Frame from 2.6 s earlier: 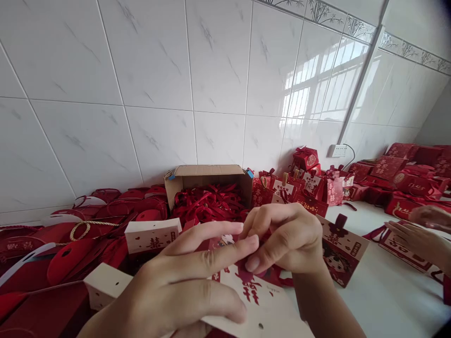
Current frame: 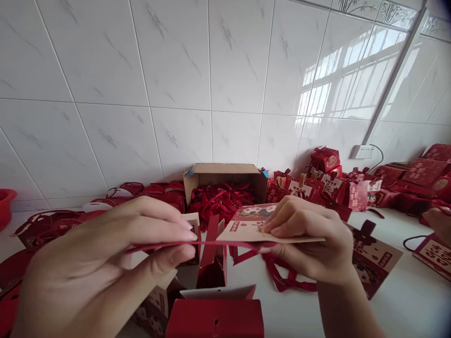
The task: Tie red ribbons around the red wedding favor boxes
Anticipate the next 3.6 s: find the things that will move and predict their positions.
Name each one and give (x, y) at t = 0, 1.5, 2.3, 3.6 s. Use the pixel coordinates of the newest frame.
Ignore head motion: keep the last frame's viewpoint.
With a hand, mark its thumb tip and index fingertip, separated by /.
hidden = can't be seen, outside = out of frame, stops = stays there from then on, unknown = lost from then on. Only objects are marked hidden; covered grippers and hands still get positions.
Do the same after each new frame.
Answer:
cream and red printed favor box: (257, 227) (258, 229) (256, 223) (243, 218)
dark red ribbon handle: (208, 243) (241, 267) (234, 267) (224, 255)
left hand: (193, 235)/(189, 241) (235, 247)/(250, 244) (260, 312)/(254, 245) (226, 230)/(238, 237)
right hand: (265, 248)/(282, 251) (264, 251)/(274, 261) (266, 244)/(263, 242) (251, 232)/(238, 238)

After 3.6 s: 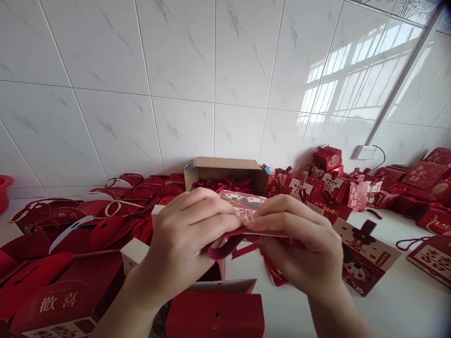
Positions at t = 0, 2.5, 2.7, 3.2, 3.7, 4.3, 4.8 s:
cream and red printed favor box: (245, 212) (306, 215) (306, 215) (306, 215) hidden hidden hidden
dark red ribbon handle: (224, 249) (305, 195) (305, 195) (305, 195) hidden hidden hidden
red favor box with window: (215, 269) (225, 250) (226, 251) (222, 229) (238, 231) (240, 256) (230, 256)
gold ribbon handle: hidden hidden hidden hidden (282, 223) (280, 206) (294, 204)
left hand: (230, 224)/(242, 232) (209, 237)/(221, 218) (212, 231)/(219, 231) (212, 192)/(212, 180) (216, 196)/(227, 189) (236, 237)/(255, 247) (216, 251)/(227, 248)
right hand: (255, 227)/(244, 233) (254, 219)/(254, 218) (247, 225)/(249, 222) (249, 201)/(247, 197) (286, 206)/(287, 205) (274, 184)/(270, 182) (288, 179)/(285, 177)

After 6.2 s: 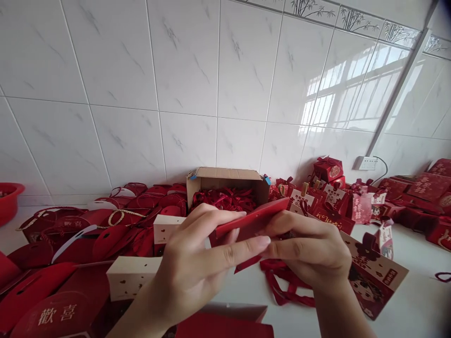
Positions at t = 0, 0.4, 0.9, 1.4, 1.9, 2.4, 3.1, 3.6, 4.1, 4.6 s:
red favor box with window: (250, 230) (249, 232) (248, 243) (248, 251) (258, 264) (241, 238) (255, 234) (262, 214) (249, 222) (237, 234)
gold ribbon handle: hidden hidden hidden hidden (280, 258) (260, 243) (264, 239) (251, 215) (213, 216) (203, 267)
left hand: (234, 237)/(269, 240) (237, 237)/(269, 232) (234, 236)/(260, 228) (236, 236)/(257, 230) (248, 242)/(271, 232) (232, 226)/(233, 208) (236, 232)/(243, 219) (244, 223)/(231, 203) (181, 195)/(175, 197) (216, 225)/(216, 211)
right hand: (270, 243)/(259, 259) (277, 240)/(261, 252) (269, 235)/(260, 238) (272, 235)/(262, 246) (281, 237)/(270, 247) (263, 220)/(259, 229) (260, 221)/(274, 191) (264, 208)/(279, 211) (245, 233)/(261, 232) (232, 264)/(249, 261)

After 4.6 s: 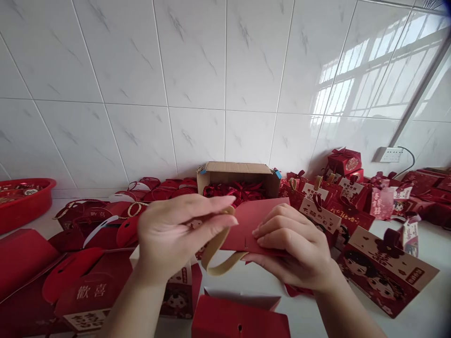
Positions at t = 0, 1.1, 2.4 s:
red favor box with window: (250, 225) (261, 224) (254, 229)
gold ribbon handle: (217, 255) (228, 243) (229, 269)
left hand: (228, 216)/(229, 202) (251, 234)/(269, 232) (252, 262)/(260, 259)
right hand: (246, 254)/(262, 252) (252, 244)/(271, 245) (261, 259)/(267, 249)

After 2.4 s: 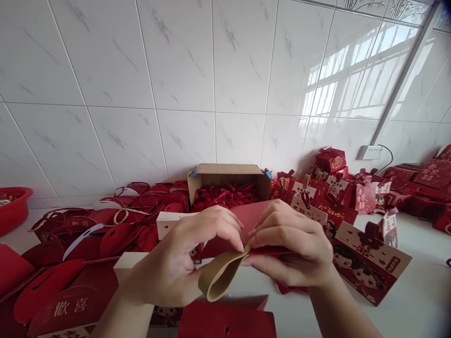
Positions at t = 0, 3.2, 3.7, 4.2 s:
red favor box with window: (247, 230) hidden (400, 255) (400, 255)
gold ribbon handle: (221, 273) hidden (413, 225) (413, 225)
plain red favor box: (227, 320) (227, 320) (230, 283) (233, 249)

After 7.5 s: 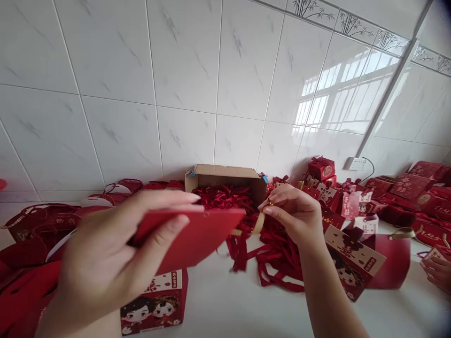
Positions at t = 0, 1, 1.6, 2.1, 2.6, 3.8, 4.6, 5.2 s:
plain red favor box: (194, 237) (253, 296) (263, 301) (262, 298) (226, 233) (242, 239) (262, 237) (267, 224)
gold ribbon handle: (259, 223) (299, 300) (313, 300) (309, 276) (286, 295) (249, 252) (258, 257) (238, 229)
left hand: (175, 217)/(179, 196) (237, 261)/(289, 249) (247, 264)/(296, 249) (257, 259)/(283, 220) (219, 201)/(209, 172) (245, 229)/(248, 194) (247, 242)/(252, 219) (219, 226)/(215, 231)
right hand: (265, 212)/(274, 205) (297, 288)/(305, 260) (305, 282)/(310, 258) (305, 252)/(310, 241) (309, 284)/(323, 273) (254, 239)/(264, 235) (260, 234)/(266, 213) (261, 236)/(281, 234)

